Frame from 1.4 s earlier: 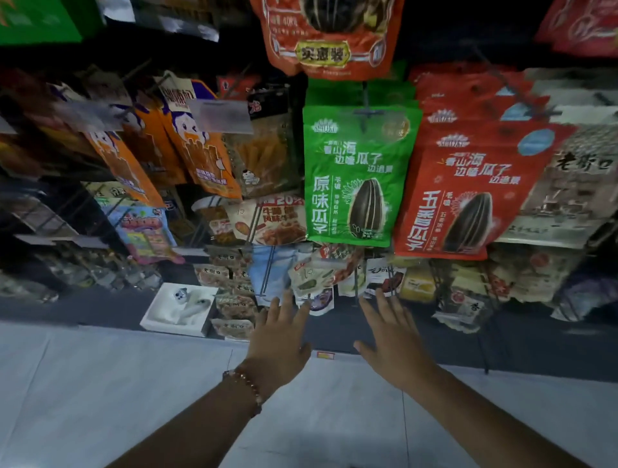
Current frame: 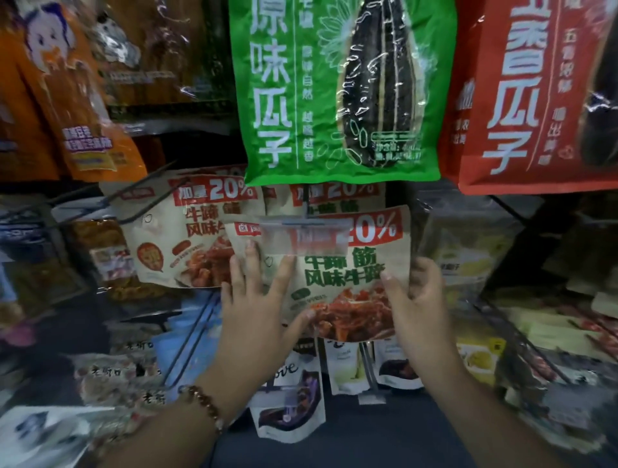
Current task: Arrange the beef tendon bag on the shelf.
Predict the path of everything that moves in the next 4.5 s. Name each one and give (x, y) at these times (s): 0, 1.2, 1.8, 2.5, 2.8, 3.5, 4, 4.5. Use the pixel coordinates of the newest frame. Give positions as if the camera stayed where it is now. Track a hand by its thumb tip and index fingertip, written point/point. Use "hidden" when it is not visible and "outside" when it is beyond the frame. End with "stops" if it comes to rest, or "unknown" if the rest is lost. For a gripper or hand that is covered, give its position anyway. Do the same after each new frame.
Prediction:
beef tendon bag with green lettering: (326, 275) (304, 244) (315, 239) (313, 251) (310, 246) (308, 242) (301, 252) (310, 251)
left hand: (313, 307)/(287, 252) (290, 260)/(238, 233) (303, 267)/(275, 249) (256, 248)/(259, 246) (282, 277)/(258, 257) (299, 254)/(258, 240) (216, 256)/(167, 231) (205, 259)/(150, 224)
right hand: (384, 270)/(400, 257) (332, 264)/(363, 267) (322, 256)/(352, 259) (341, 269)/(350, 271) (330, 263)/(367, 266) (325, 244)/(359, 247) (249, 310)/(236, 262) (221, 289)/(232, 238)

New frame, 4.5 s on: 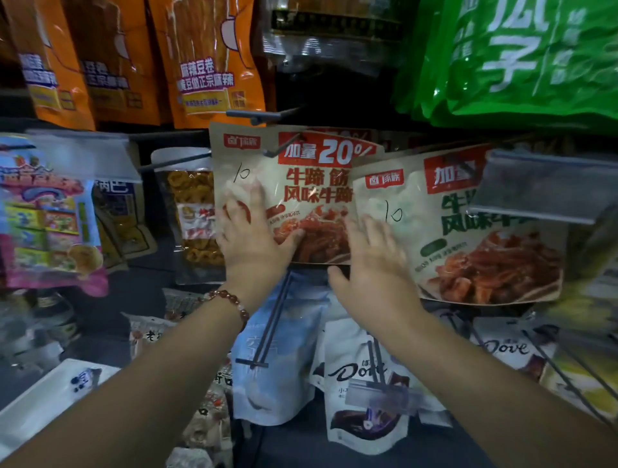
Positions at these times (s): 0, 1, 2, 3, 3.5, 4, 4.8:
beef tendon bag with green lettering: (462, 227) (454, 231) (454, 231) (427, 213) (421, 213) (425, 217) (451, 217)
left hand: (301, 228)/(251, 180) (303, 219)/(276, 166) (293, 242)/(260, 193) (442, 226)/(426, 171) (392, 228)/(358, 204) (395, 241)/(339, 197) (613, 301)/(593, 249)
right hand: (329, 262)/(348, 204) (327, 207)/(352, 175) (335, 248)/(362, 203) (434, 219)/(465, 204) (478, 232)/(484, 237) (460, 258)/(500, 243) outside

